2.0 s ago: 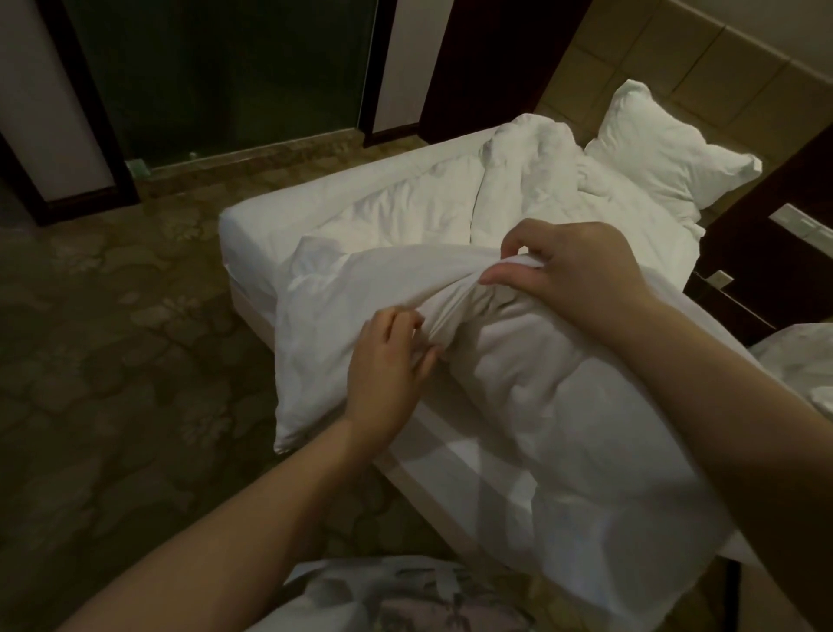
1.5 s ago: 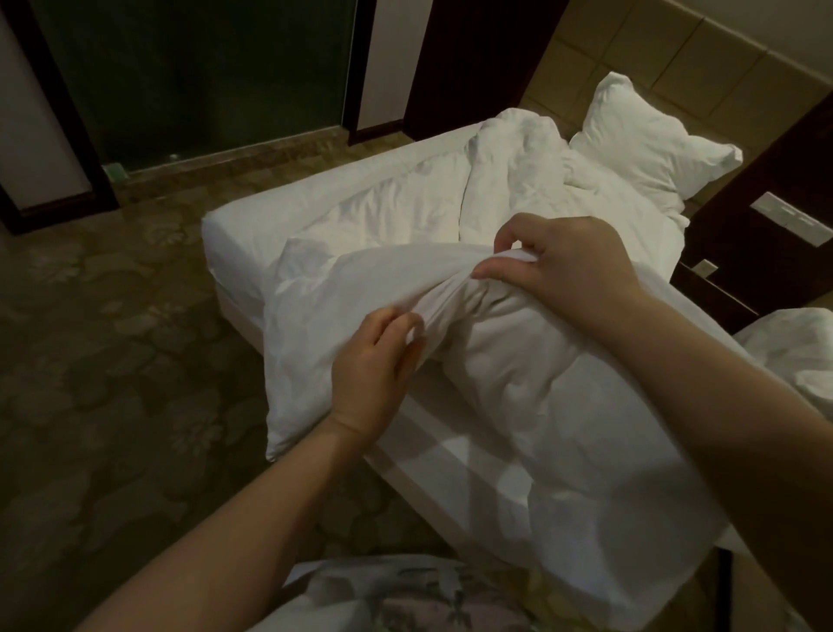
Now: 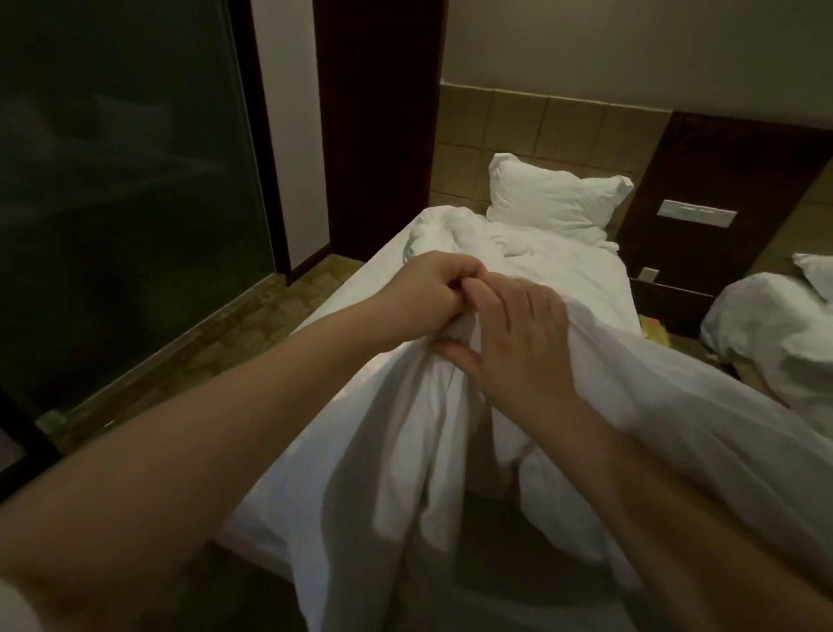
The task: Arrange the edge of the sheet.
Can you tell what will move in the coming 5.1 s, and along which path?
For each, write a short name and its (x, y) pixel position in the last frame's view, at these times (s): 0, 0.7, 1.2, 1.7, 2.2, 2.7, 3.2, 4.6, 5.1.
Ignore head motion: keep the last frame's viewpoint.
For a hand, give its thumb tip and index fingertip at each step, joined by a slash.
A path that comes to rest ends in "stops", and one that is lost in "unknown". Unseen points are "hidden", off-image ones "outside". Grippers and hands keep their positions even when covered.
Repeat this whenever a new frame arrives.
white duvet: (482, 404) (506, 380) (512, 405) (467, 406) (459, 415) (436, 448) (308, 545) outside outside
left hand: (460, 296)/(480, 302) (417, 413)/(415, 410) (409, 462)/(381, 424) (347, 487)/(354, 467) outside outside outside outside unknown
right hand: (433, 328)/(472, 276) (422, 325)/(448, 299) (442, 339)/(462, 312) (400, 328)/(427, 309) (424, 333)/(449, 314) (452, 416)/(488, 405) outside outside outside

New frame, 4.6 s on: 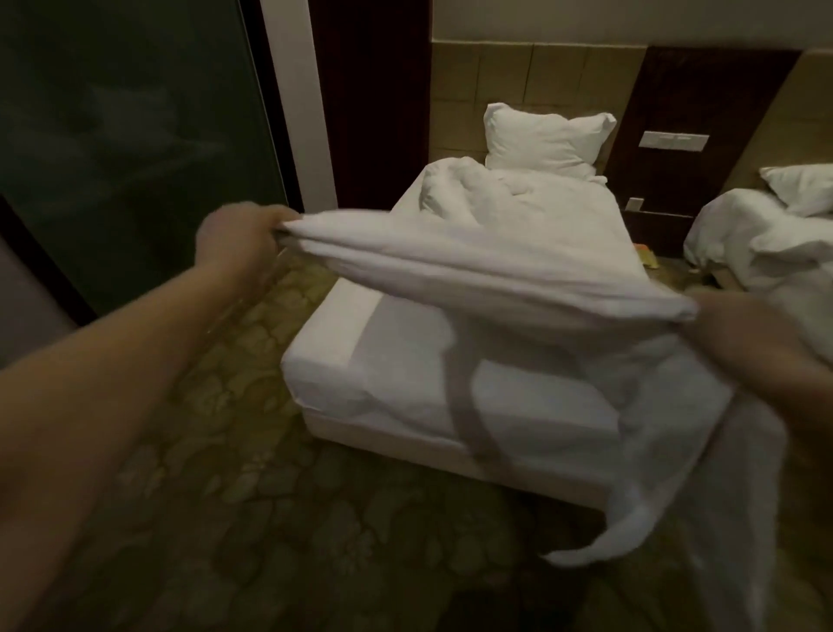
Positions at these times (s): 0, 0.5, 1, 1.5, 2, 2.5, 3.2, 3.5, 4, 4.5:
white duvet: (521, 261) (476, 332) (444, 360) (429, 332) (440, 363) (491, 364) (522, 364) (528, 366) (597, 371) (725, 404)
right hand: (677, 299)/(683, 310) (560, 455)/(561, 441) (559, 547)/(561, 517) (702, 404)/(725, 402) (509, 493)/(509, 491) (523, 515)/(518, 524) (575, 535)/(531, 514) (610, 501)/(573, 483) (815, 568)/(794, 565) outside

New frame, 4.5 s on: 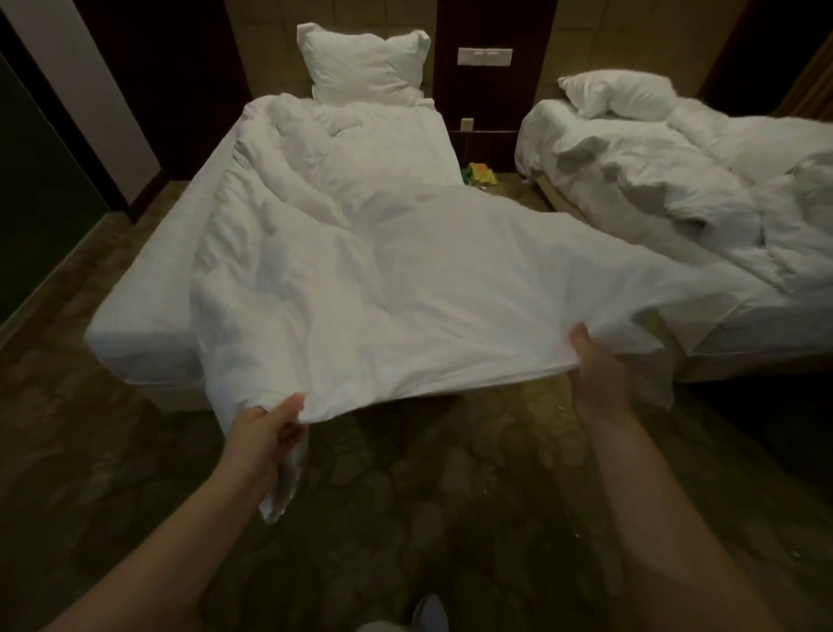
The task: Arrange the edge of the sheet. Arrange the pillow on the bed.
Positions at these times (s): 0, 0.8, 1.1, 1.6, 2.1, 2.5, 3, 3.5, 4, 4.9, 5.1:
white duvet: (384, 254) (325, 251) (325, 251) (325, 251) (325, 251) (325, 251) (325, 251) (325, 251) (325, 251) (373, 82) (385, 77)
left hand: (302, 398)/(308, 404) (440, 365)/(422, 352) (514, 293)/(497, 283) (531, 182)/(516, 179) (508, 108)/(494, 108) (457, 75)/(446, 73) (414, 63)/(404, 64) (375, 77)/(365, 78) (370, 120)/(358, 125) (386, 81)/(385, 84) (410, 78)/(410, 79)
right hand: (569, 322)/(571, 322) (580, 361)/(588, 335) (598, 282)/(592, 261) (567, 171)/(559, 161) (528, 97)/(519, 89) (475, 67)/(466, 61) (431, 60)/(423, 54) (382, 74)/(372, 71) (362, 115)/(352, 115) (384, 82)/(379, 81) (408, 79)/(403, 77)

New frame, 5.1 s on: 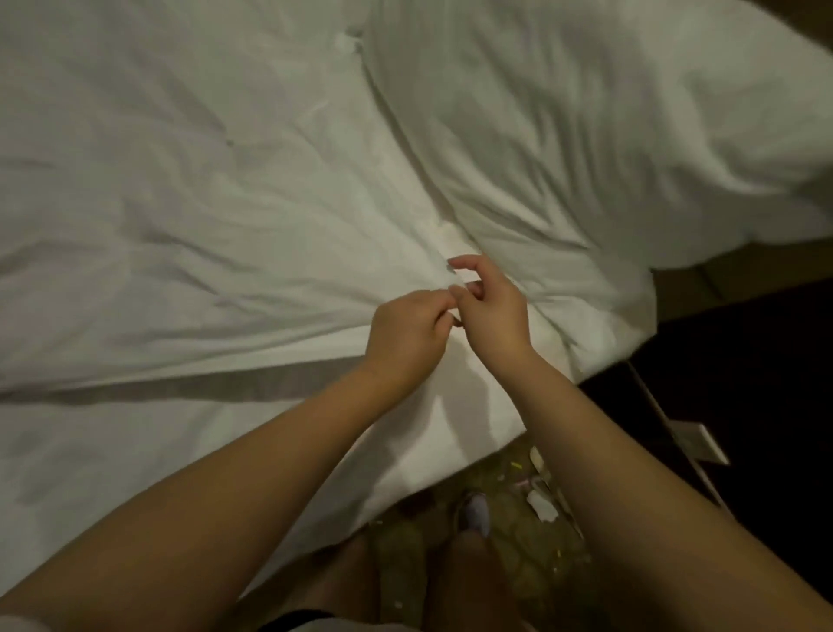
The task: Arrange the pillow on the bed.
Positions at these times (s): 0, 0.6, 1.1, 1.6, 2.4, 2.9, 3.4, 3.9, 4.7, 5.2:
white duvet: (182, 261) (357, 335) (391, 343) (400, 357) (375, 373) (363, 368) (299, 371) (93, 424) (318, 627) outside
left hand: (442, 304)/(459, 299) (519, 390)/(514, 402) (537, 404)/(528, 415) (559, 410)/(551, 417) (539, 412)/(532, 421) (554, 429)/(536, 420) (545, 418)/(531, 407) (469, 360)/(457, 345) (645, 403)/(630, 406) (552, 498)/(545, 496)
right hand: (457, 289)/(445, 267) (533, 392)/(544, 376) (548, 378)/(534, 382) (531, 389)/(530, 404) (549, 380)/(522, 394) (565, 369)/(536, 394) (564, 364)/(532, 379) (437, 330)/(446, 336) (780, 325)/(823, 347) (675, 348)/(687, 366)

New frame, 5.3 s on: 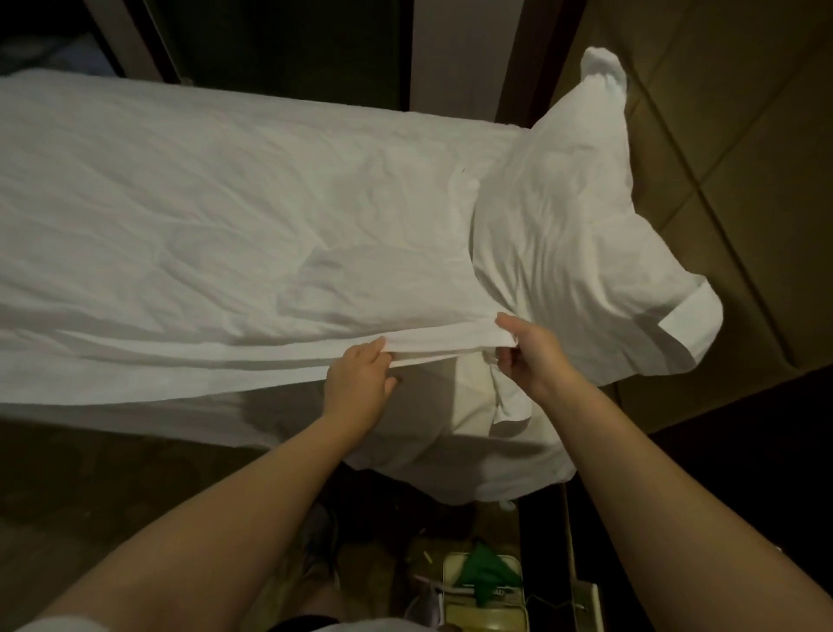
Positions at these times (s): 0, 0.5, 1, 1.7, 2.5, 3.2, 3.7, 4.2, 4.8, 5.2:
white duvet: (221, 267) (234, 244) (214, 234) (209, 243) (147, 179) (218, 253) (260, 288) (274, 266) stops
left hand: (384, 400)/(381, 382) (367, 337)/(369, 337) (342, 329)/(335, 327) (343, 341)/(344, 328) (304, 195)/(302, 220) (384, 287)/(379, 309) (409, 429)/(407, 425) (400, 327)/(398, 332) (435, 170)/(432, 179) (451, 168)/(449, 172)
right hand: (493, 322)/(490, 328) (498, 309)/(495, 309) (491, 281)/(488, 282) (500, 298)/(491, 298) (486, 113)/(494, 106) (605, 244)/(611, 243) (518, 430)/(524, 449) (476, 338)/(491, 332) (467, 181)/(474, 175) (462, 187)/(470, 186)

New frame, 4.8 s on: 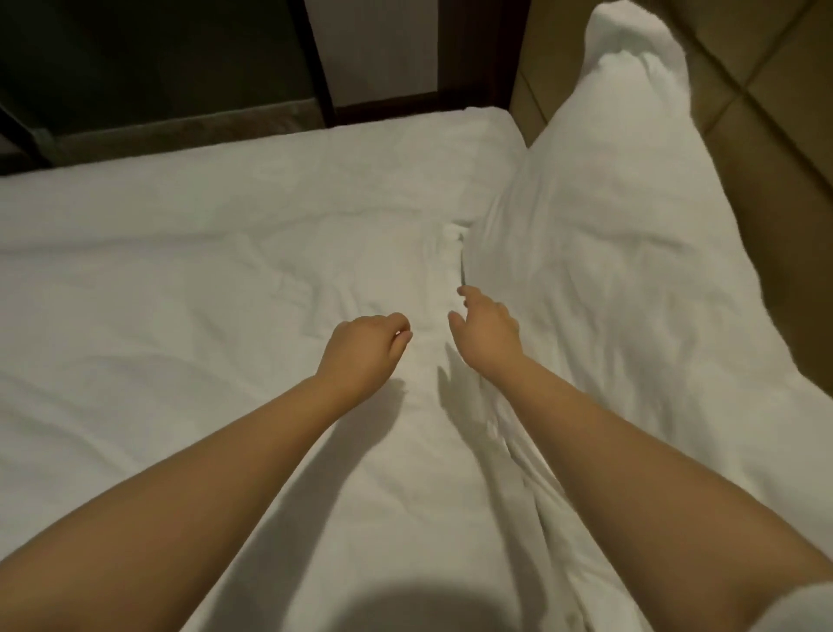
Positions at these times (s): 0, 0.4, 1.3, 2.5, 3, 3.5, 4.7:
white duvet: (208, 391) (208, 391) (300, 407) (305, 383) (293, 378) (304, 363) (368, 317)
left hand: (402, 325)/(401, 329) (417, 252)/(415, 253) (383, 222)/(383, 214) (402, 166)/(389, 171) (367, 173)/(369, 177) (361, 134)/(360, 142) (414, 152)/(410, 115)
right hand: (456, 308)/(463, 284) (441, 269)/(450, 256) (423, 246)/(426, 234) (393, 172)/(399, 156) (378, 178)/(398, 154) (365, 146)/(370, 146) (441, 115)/(435, 109)

